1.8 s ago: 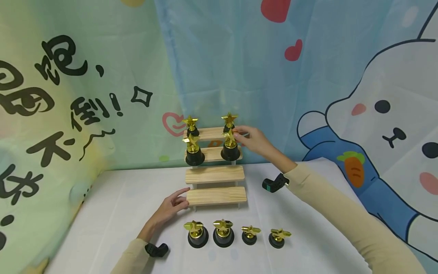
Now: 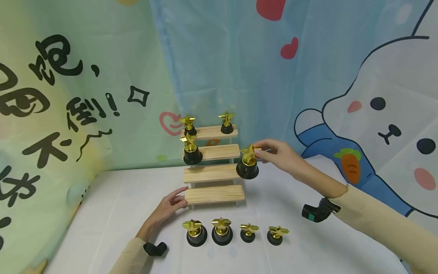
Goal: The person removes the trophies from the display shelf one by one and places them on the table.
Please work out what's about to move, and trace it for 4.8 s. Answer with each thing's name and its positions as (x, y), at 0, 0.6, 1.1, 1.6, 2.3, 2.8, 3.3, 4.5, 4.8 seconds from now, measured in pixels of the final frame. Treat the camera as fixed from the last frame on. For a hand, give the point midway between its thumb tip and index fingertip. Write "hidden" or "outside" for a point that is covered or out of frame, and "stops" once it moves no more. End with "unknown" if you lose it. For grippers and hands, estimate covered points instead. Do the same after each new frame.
large gold star trophy: (248, 164) (275, 184) (290, 198) (301, 210) (305, 226) (304, 232) stops
right hand: (261, 149) (288, 168) (304, 181) (316, 193) (319, 212) (319, 219) (317, 217) (301, 179) (278, 168)

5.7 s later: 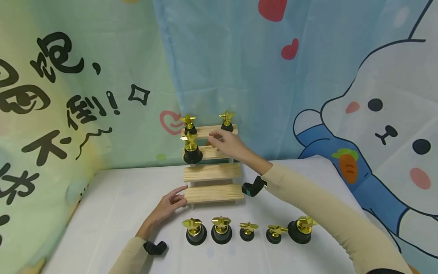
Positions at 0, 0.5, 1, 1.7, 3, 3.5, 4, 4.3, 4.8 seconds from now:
large gold star trophy: (192, 149) (192, 149) (191, 150) (190, 152) (188, 209) (192, 234) (196, 256) (196, 262) (197, 262)
right hand: (217, 137) (202, 134) (202, 136) (201, 140) (201, 191) (204, 215) (206, 235) (206, 245) (206, 246)

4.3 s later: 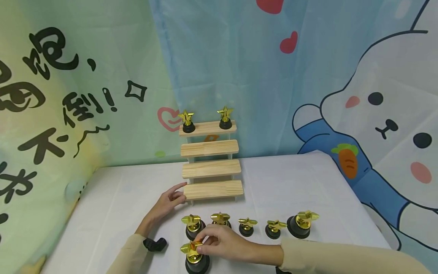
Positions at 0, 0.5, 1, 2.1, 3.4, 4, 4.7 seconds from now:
right hand: (205, 241) (205, 243) (208, 245) (221, 205) (239, 108) (237, 112) (238, 121)

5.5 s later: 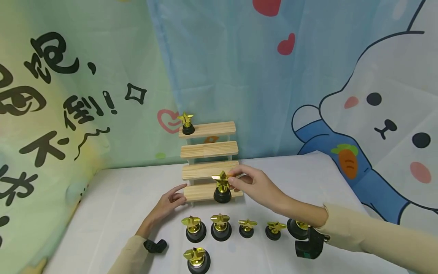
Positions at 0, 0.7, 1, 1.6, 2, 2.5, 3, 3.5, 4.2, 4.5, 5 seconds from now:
small gold star trophy: (222, 188) (226, 246) (224, 254) (222, 259) (223, 261) stops
right hand: (236, 177) (238, 231) (237, 241) (233, 248) (235, 251) (238, 252) (241, 228) (230, 169) (221, 130) (212, 115) (200, 116)

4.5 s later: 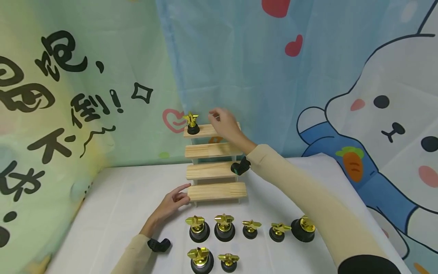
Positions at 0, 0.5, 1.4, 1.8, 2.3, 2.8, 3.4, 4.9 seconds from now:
small gold star trophy: (192, 124) (192, 124) (194, 125) (199, 124) (216, 132) (230, 167) (251, 217) (254, 256)
right hand: (218, 116) (205, 116) (206, 118) (210, 117) (228, 124) (244, 158) (266, 205) (267, 248)

